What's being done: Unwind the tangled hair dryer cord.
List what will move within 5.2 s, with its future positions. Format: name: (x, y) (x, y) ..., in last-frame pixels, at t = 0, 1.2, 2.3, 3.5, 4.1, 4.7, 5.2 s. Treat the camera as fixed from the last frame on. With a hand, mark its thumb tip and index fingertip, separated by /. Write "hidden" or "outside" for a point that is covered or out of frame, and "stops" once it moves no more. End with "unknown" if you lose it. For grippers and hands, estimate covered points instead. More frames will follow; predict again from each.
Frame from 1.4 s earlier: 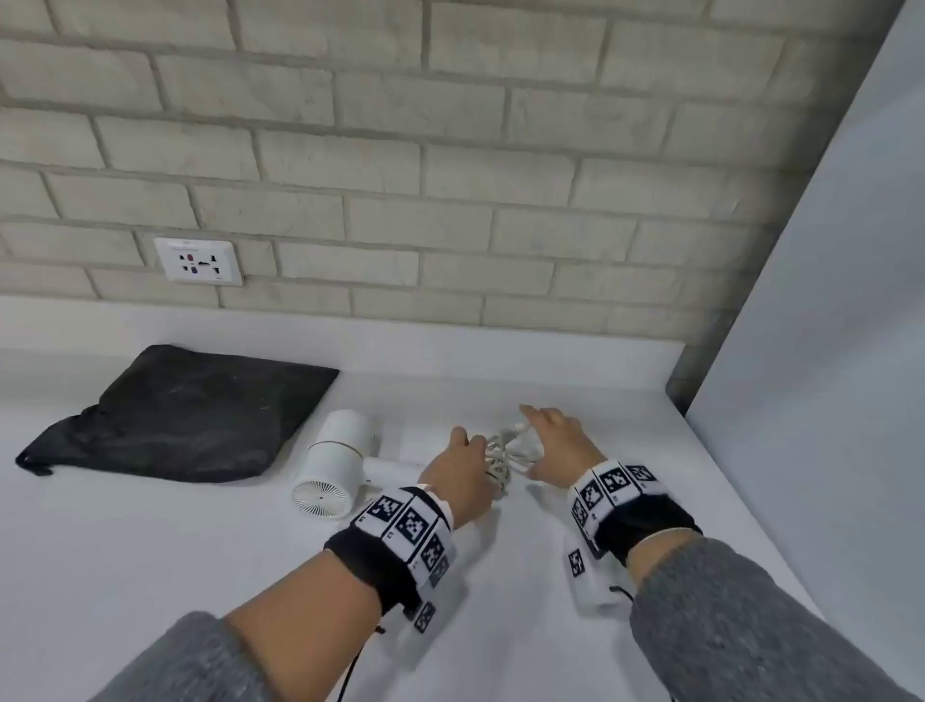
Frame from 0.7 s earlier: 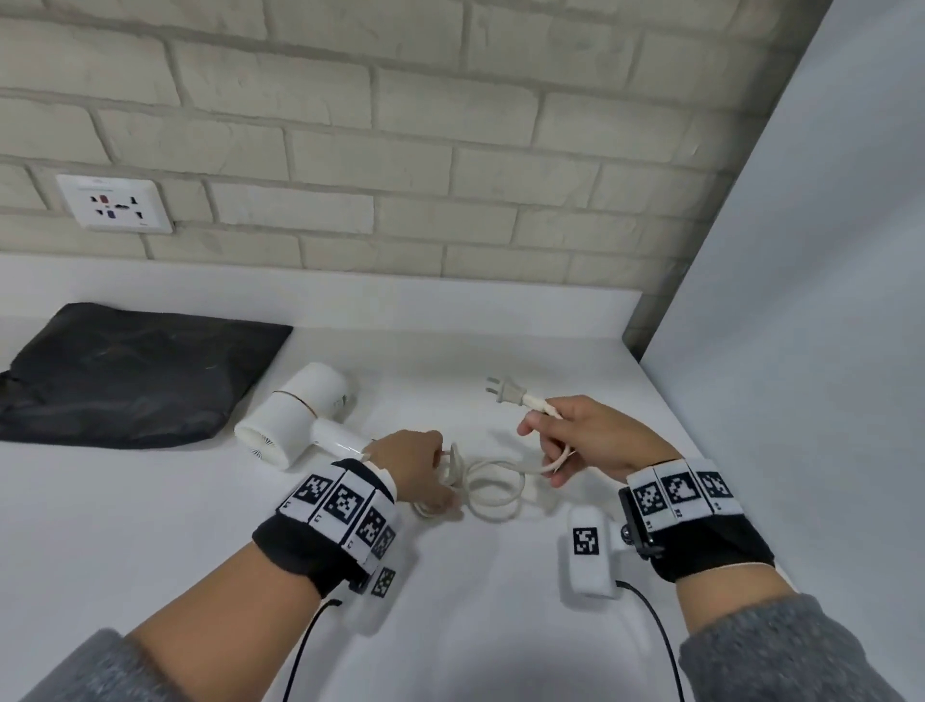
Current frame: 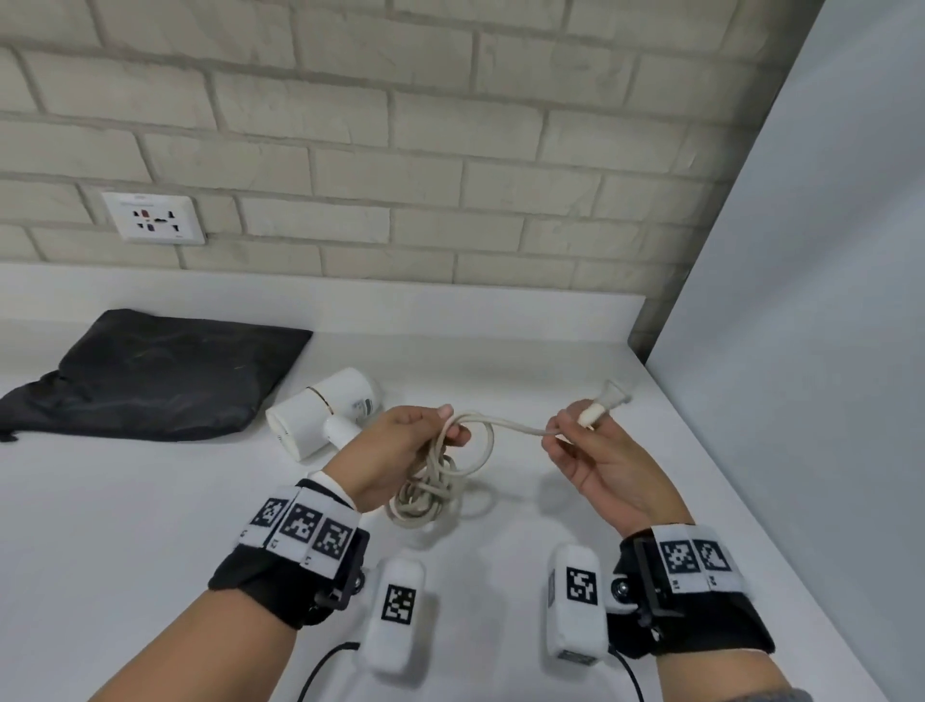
white hair dryer with cord: (419, 485) (434, 468) (431, 460) (423, 474) (432, 464) (415, 456) (418, 440)
left hand: (450, 405)/(465, 437) (427, 381)/(445, 388) (455, 459)/(457, 420) (431, 419)/(441, 418) (449, 422)/(468, 405) (405, 398)/(404, 374) (367, 354)/(376, 365)
right hand: (562, 414)/(572, 420) (485, 426)/(484, 438) (491, 428)/(476, 421) (474, 441)/(475, 449) (465, 407)/(444, 397) (455, 434)/(466, 444) (472, 434)/(482, 440)

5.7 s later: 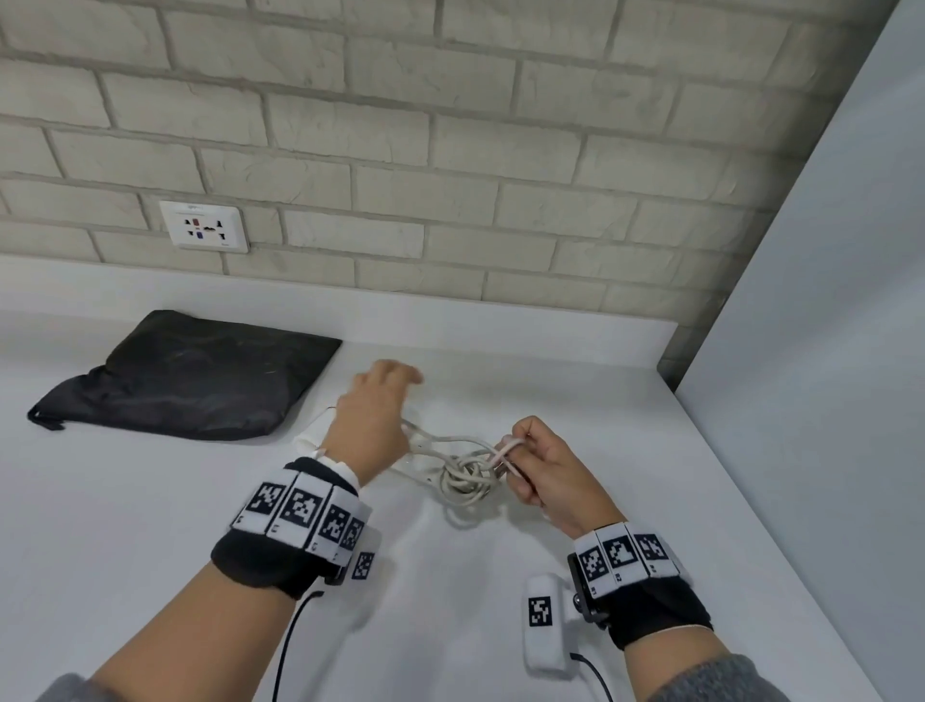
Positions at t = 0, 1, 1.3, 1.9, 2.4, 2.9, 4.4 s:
white hair dryer with cord: (460, 475) (463, 480) (474, 474) (469, 468) (467, 487) (476, 449) (473, 447)
left hand: (398, 420)/(420, 379) (431, 363)/(447, 371) (460, 478)/(479, 453) (485, 447)/(477, 459) (481, 450)/(486, 454) (466, 397)/(468, 416) (467, 407)/(461, 424)
right hand: (504, 438)/(518, 448) (508, 452)/(515, 466) (519, 442)/(517, 453) (454, 479)/(481, 480) (485, 446)/(488, 467) (501, 466)/(501, 444) (486, 423)/(487, 421)

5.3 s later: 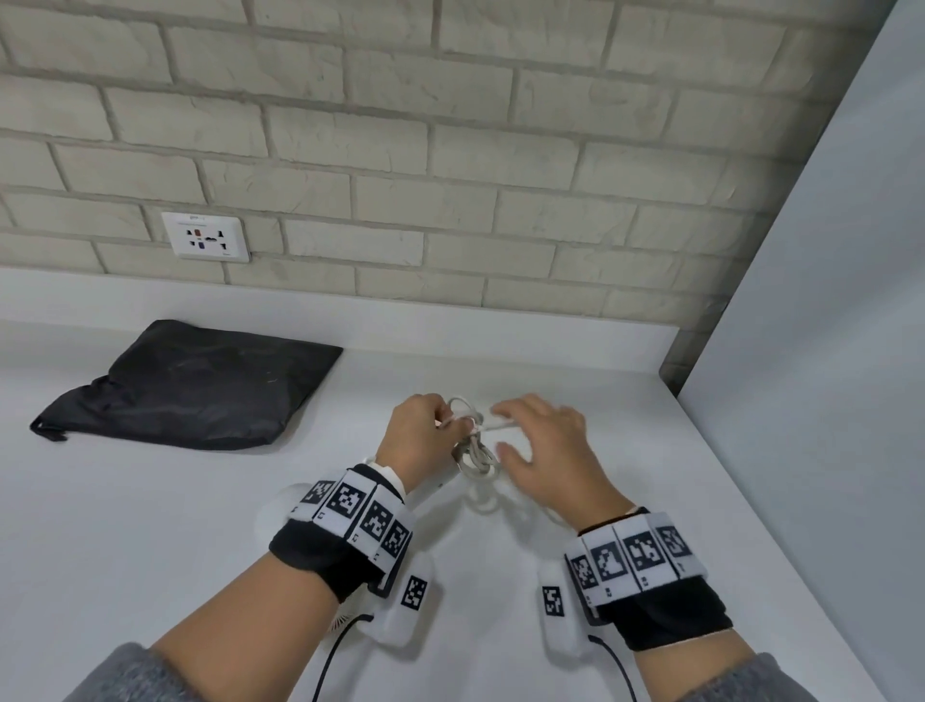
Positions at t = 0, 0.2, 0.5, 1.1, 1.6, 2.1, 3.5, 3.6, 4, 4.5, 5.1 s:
white hair dryer with cord: (471, 457) (474, 467) (466, 464) (478, 471) (467, 465) (464, 476) (471, 480) (465, 474) (442, 435) (447, 448) (472, 467)
left hand: (468, 417)/(450, 428) (471, 432)/(457, 437) (457, 416)/(443, 427) (475, 415)/(469, 398) (468, 422)/(458, 433) (458, 434)/(465, 432) (465, 414)/(467, 425) (443, 412)/(450, 429) (421, 380)/(429, 392) (428, 383)/(439, 380) (458, 415)/(453, 422)
right hand: (504, 441)/(492, 405) (474, 432)/(487, 439) (480, 439)/(493, 444) (499, 434)/(503, 450) (497, 443)/(510, 453) (509, 462)/(523, 475) (491, 446)/(506, 456) (483, 469)/(506, 473) (565, 425)/(562, 406) (452, 463)/(464, 419) (490, 425)/(490, 433)

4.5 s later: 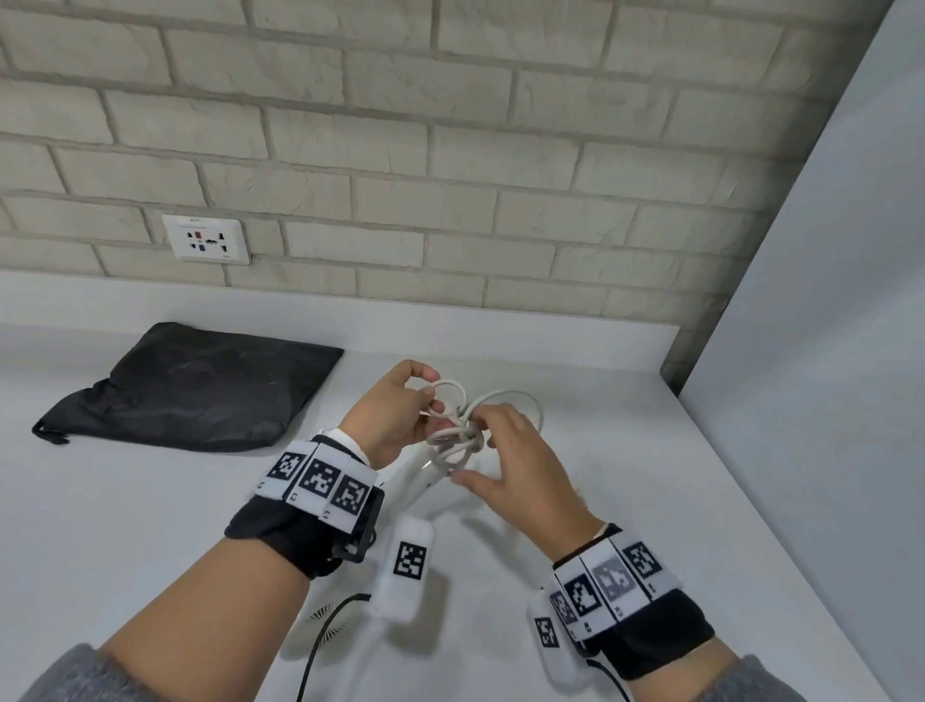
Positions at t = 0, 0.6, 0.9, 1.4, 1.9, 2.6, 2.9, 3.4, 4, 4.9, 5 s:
white hair dryer with cord: (449, 449) (475, 467) (467, 456) (469, 453) (443, 475) (457, 473) (449, 472) (444, 473) (443, 489) (438, 445) (437, 441)
left hand: (431, 384)/(441, 380) (460, 416)/(456, 422) (462, 414)/(458, 422) (451, 395)/(448, 413) (426, 381)/(413, 402) (461, 388)/(458, 405) (437, 375)/(434, 402) (453, 387)/(440, 391) (439, 400)/(425, 415) (407, 385)/(447, 384) (412, 385)/(453, 384)
right hand: (454, 464)/(466, 419) (492, 425)/(493, 433) (531, 410)/(520, 413) (559, 401)/(559, 392) (606, 402)/(610, 408) (478, 414)/(467, 399) (532, 388)/(525, 389) (463, 432)/(461, 420) (470, 442)/(477, 439) (574, 358)/(575, 334) (558, 338)/(543, 322)

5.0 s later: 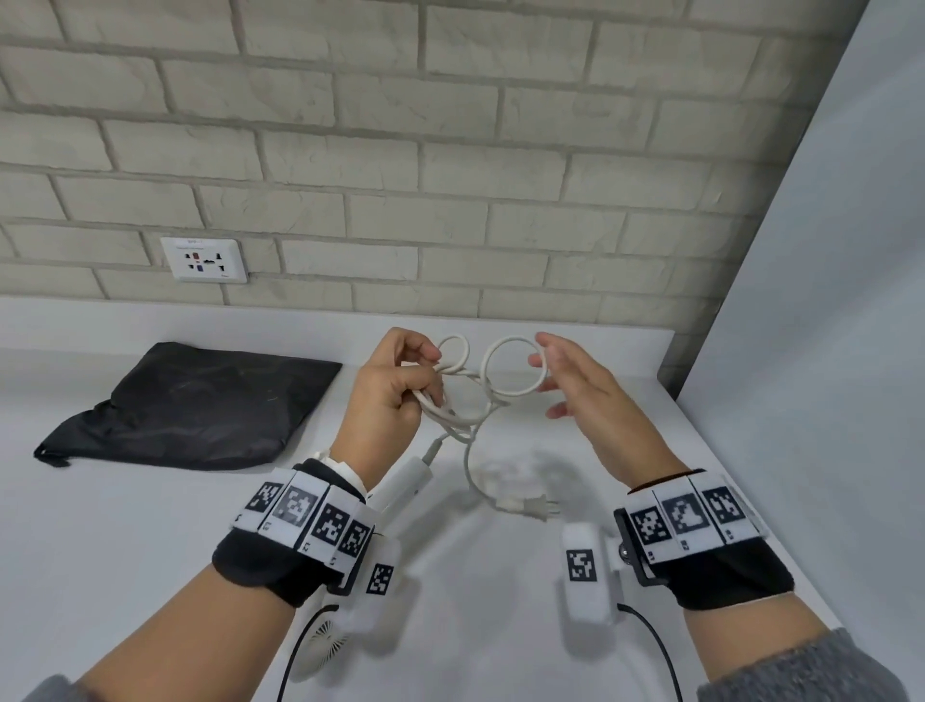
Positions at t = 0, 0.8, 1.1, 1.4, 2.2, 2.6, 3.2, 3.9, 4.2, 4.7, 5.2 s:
white hair dryer with cord: (432, 453) (440, 461) (406, 460) (393, 456) (383, 453) (423, 474) (444, 471) (443, 518) (443, 526) (440, 532) (451, 521)
left hand: (406, 398)/(446, 396) (389, 396)/(417, 399) (353, 384)/(382, 378) (340, 379)/(366, 371) (357, 365)/(386, 366) (409, 409)/(450, 402) (430, 383)/(442, 406) (458, 414)/(451, 438) (310, 322)/(329, 330) (395, 398)/(433, 364) (486, 377)/(487, 396)
right hand: (548, 348)/(534, 332) (561, 387)/(551, 395) (567, 448)/(543, 436) (571, 413)/(590, 446) (499, 507)/(489, 440) (485, 370)/(467, 368) (483, 428)/(499, 428) (479, 423)/(478, 427) (528, 417)/(528, 426) (509, 408)/(505, 414) (525, 415)/(523, 421)

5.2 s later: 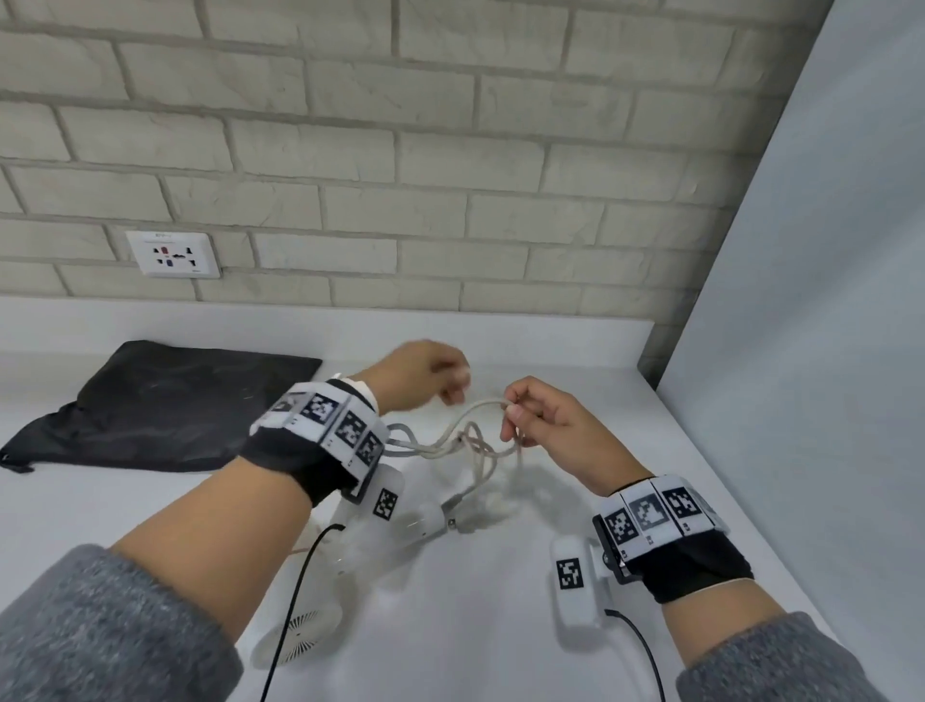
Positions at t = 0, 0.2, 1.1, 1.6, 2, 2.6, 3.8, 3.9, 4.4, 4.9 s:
white hair dryer with cord: (431, 517) (413, 499) (430, 540) (440, 537) (441, 536) (420, 498) (424, 505) (422, 514) (419, 495) (391, 469)
left hand: (466, 370)/(467, 389) (388, 292)/(397, 304) (435, 356)/(427, 363) (473, 391)/(461, 399) (462, 365)/(452, 384) (423, 366)/(421, 381) (431, 381)/(431, 395) (439, 381)/(437, 396) (401, 381)/(401, 393) (404, 361)/(410, 363)
right hand: (505, 408)/(503, 414) (517, 414)/(515, 422) (538, 396)/(531, 409) (489, 398)/(493, 382) (503, 391)/(484, 379) (587, 384)/(587, 404) (546, 394)/(534, 368) (466, 424)/(460, 389) (556, 350)/(546, 355) (575, 440)/(577, 431)

